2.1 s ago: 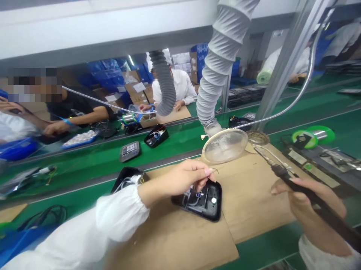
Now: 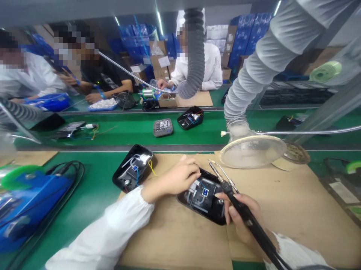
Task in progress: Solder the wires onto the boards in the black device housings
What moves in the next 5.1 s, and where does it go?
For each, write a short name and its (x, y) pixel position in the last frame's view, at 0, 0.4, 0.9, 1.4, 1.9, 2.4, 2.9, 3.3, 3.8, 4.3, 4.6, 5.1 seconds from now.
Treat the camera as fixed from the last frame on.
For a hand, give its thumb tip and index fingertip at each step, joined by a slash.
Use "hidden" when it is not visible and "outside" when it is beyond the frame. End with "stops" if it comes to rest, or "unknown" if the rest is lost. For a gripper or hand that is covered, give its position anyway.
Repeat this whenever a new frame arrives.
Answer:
black soldering iron: (238, 205) (256, 211) (292, 215) (289, 212) (279, 207) (272, 202) (268, 205) (263, 205) (271, 205) (285, 202) (293, 200) (288, 198)
black device housing with wires: (204, 197) (216, 199) (247, 201) (248, 205) (247, 206) (246, 209) (243, 211) (241, 212) (241, 211) (248, 209) stops
left hand: (201, 174)/(200, 179) (213, 178)/(211, 184) (242, 182)/(240, 187) (236, 185)/(234, 192) (241, 183)/(241, 189) (238, 181)/(239, 187) (236, 185)/(235, 192) (235, 187)/(231, 193) stops
right hand: (232, 211)/(234, 198) (247, 215)/(248, 202) (277, 213)/(280, 202) (276, 211)/(280, 200) (265, 205)/(269, 194) (260, 199)/(260, 190) (254, 204)/(256, 192) (250, 205)/(245, 194) (259, 206)/(259, 194) unknown

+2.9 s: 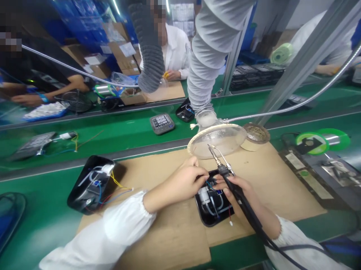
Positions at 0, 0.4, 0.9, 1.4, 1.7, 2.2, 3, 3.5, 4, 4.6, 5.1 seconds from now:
black soldering iron: (235, 189) (232, 189) (237, 189) (248, 183) (255, 179) (251, 178) (250, 179) (250, 179) (253, 177) (256, 176) (257, 176)
right hand: (224, 190)/(224, 179) (221, 192)/(216, 183) (227, 192)/(225, 181) unknown

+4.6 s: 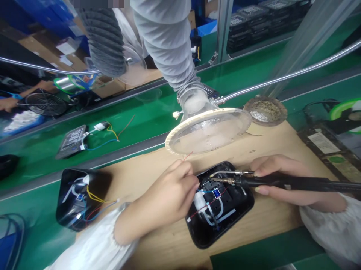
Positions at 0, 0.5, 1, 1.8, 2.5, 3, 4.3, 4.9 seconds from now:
black soldering iron: (267, 181) (268, 182) (272, 180) (291, 173) (305, 176) (295, 180) (284, 181) (285, 181)
left hand: (198, 183)/(196, 192) (198, 182)/(196, 191) (198, 183)/(196, 190) (188, 182)/(197, 188) (208, 181)/(208, 178) (215, 176)/(212, 179) (215, 178)/(214, 183) (216, 179)/(213, 184)
right hand: (258, 185)/(259, 179) (259, 185)/(260, 178) (261, 184)/(263, 176) (276, 176)/(279, 166) (283, 177)/(283, 166) (283, 186)/(282, 176) (273, 186)/(276, 180) (275, 187)/(279, 181)

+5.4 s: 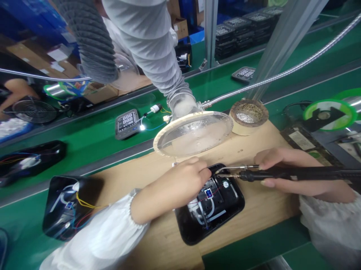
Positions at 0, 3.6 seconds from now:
black device housing with wires: (209, 204) (76, 137)
left hand: (207, 179)/(204, 183) (105, 139)/(102, 133)

